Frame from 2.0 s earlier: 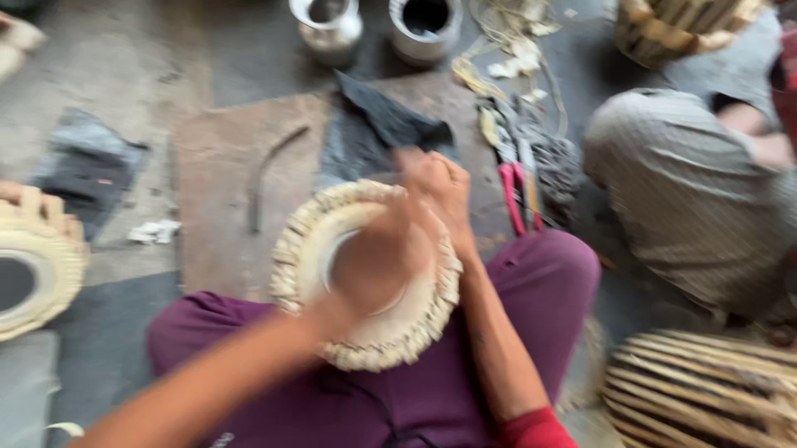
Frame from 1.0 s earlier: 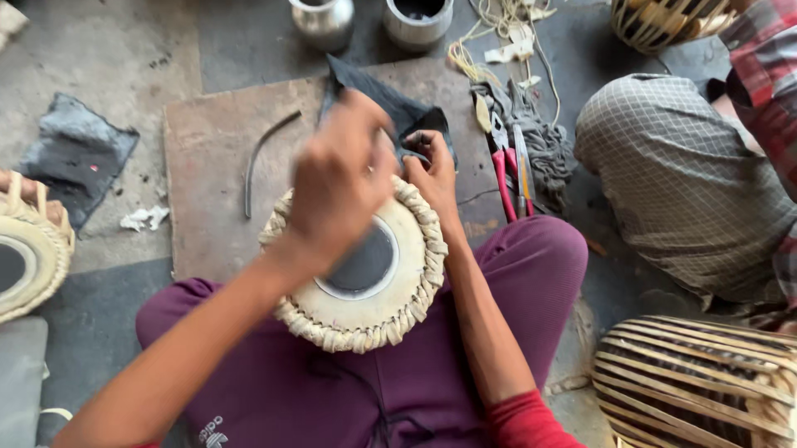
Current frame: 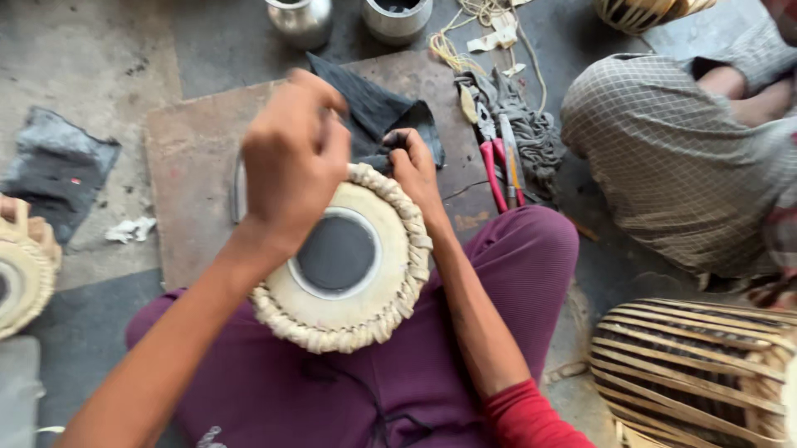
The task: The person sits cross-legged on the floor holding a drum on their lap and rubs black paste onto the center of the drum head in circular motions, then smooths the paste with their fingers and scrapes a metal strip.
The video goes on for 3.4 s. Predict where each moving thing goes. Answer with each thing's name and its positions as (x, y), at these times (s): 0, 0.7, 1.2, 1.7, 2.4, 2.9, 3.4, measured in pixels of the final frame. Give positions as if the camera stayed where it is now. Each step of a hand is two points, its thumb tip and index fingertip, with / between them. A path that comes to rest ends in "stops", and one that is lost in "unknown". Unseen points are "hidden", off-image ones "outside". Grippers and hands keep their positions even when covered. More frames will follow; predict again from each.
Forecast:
small tabla drum with braided rim: (339, 255) (310, 232) (298, 227) (299, 224) (310, 227) (309, 224) (317, 225)
black polishing stone: (390, 147) (371, 126) (362, 124) (360, 123) (353, 118) (347, 114) (353, 114)
left hand: (354, 159)/(348, 152) (329, 105)/(328, 98) (365, 189)/(354, 190) (368, 186)/(368, 188) (322, 112)/(321, 116) (395, 191)/(388, 200) (347, 100)/(347, 111)
right hand: (395, 146)/(386, 137) (374, 131)/(362, 122) (369, 125)/(356, 118) (365, 128)/(355, 121) (334, 129)/(335, 114) (330, 133)/(331, 110) (339, 132)/(341, 108)

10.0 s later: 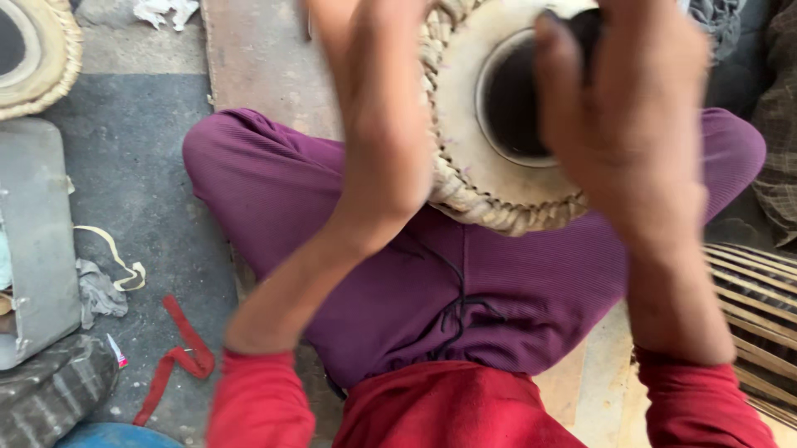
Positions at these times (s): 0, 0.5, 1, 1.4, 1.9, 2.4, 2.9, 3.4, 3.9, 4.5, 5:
small tabla drum with braided rim: (523, 100) (533, 106) (534, 107) (535, 100) (536, 126) (519, 119) (502, 127) (503, 135) stops
black polishing stone: (579, 56) (617, 99) (523, 132) hidden hidden hidden hidden hidden hidden hidden hidden
left hand: (440, 45)/(441, 25) (481, 145)/(408, 83) (497, 40)/outside (495, 74)/outside (493, 83)/outside (477, 76)/outside (470, 82)/outside (468, 71)/outside (466, 79)/outside (470, 80)/outside (465, 88)/(457, 11)
right hand: (570, 63)/(605, 22) outside/(659, 31) (515, 157)/(518, 119) (478, 197)/(488, 133) (470, 202)/(497, 130) (475, 154)/(506, 84) (452, 162)/(474, 98) (438, 162)/(464, 101) (424, 221)/(443, 168) (506, 71)/(535, 18) (495, 65)/(512, 38)

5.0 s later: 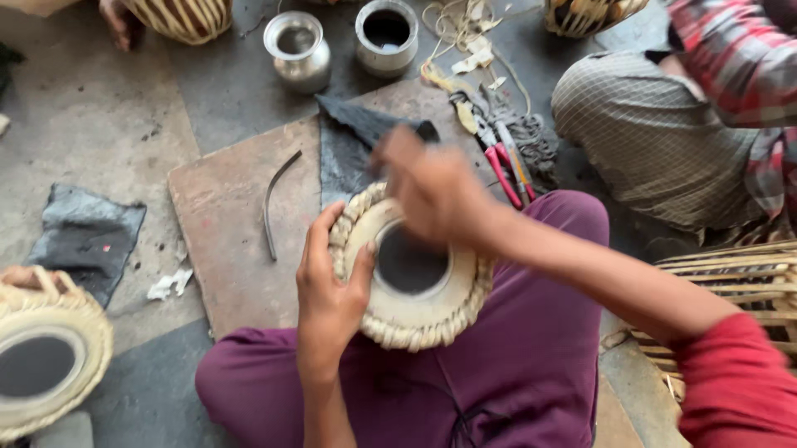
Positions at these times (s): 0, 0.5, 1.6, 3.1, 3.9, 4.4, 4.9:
left hand: (366, 244)/(338, 204) (365, 245)/(338, 207) (363, 253)/(336, 211) (366, 253)/(336, 215) (365, 252)/(337, 214) (362, 250)/(333, 212) (365, 254)/(336, 222)
right hand: (389, 219)/(392, 199) (392, 341)/(367, 282) (383, 286)/(384, 241) (387, 214)/(385, 176) (364, 273)/(364, 242) (374, 230)/(385, 216) (398, 192)/(399, 172)

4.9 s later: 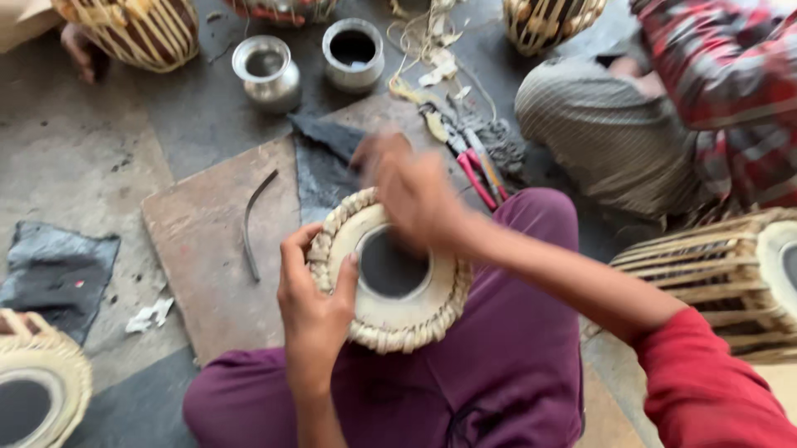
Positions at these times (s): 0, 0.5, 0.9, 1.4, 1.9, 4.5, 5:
small tabla drum with braided rim: (391, 264) (390, 254) (390, 261) (401, 261) (401, 265) (407, 218) (404, 216)
black polishing stone: hidden hidden hidden (522, 195) (573, 297) (430, 164) (424, 262)
left hand: (349, 256)/(317, 227) (345, 260)/(314, 234) (347, 255)/(314, 229) (355, 259)/(319, 236) (354, 263)/(319, 239) (425, 273)/(388, 273) (425, 287)/(383, 289)
right hand: (376, 194)/(375, 175) (370, 206)/(370, 190) (379, 177)/(375, 160) (549, 139)/(524, 146) (553, 293)/(554, 269) (414, 156)/(405, 136) (414, 184)/(405, 170)

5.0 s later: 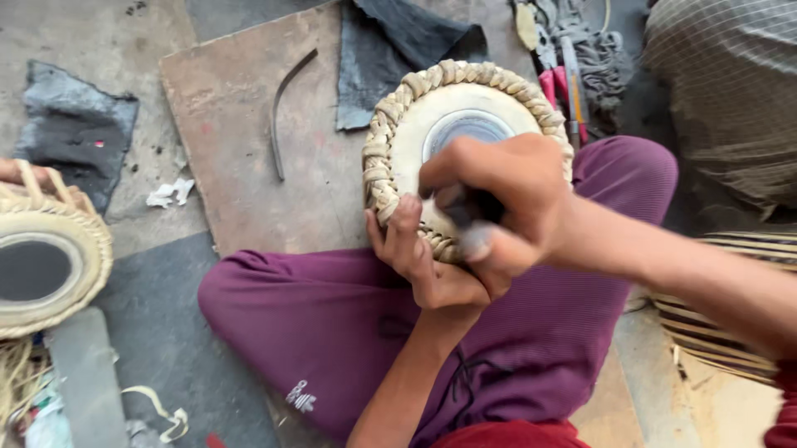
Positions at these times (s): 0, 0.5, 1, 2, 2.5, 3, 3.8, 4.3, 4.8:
small tabla drum with braided rim: (467, 149) (463, 153) (490, 136) (495, 139) (454, 188) (452, 194) (449, 196) (444, 174) (442, 180)
black polishing stone: (473, 205) (496, 158) (514, 127) (544, 158) (628, 85) (549, 187) hidden hidden hidden
left hand: (469, 238)/(423, 238) (477, 225)/(434, 222) (492, 208)/(479, 212) (526, 215)/(519, 227) (452, 262)/(434, 278) (489, 260)/(464, 235) (497, 93)/(508, 46) (581, 197)/(627, 174) (511, 106)/(543, 64)
right hand: (487, 106)/(479, 84) (548, 22)/(544, 35) (552, 55)/(524, 85) (569, 90)/(555, 124) outside/(628, 27) (621, 69)/(571, 86) (513, 78)/(476, 69) (517, 77)/(470, 78) (502, 66)/(463, 76)

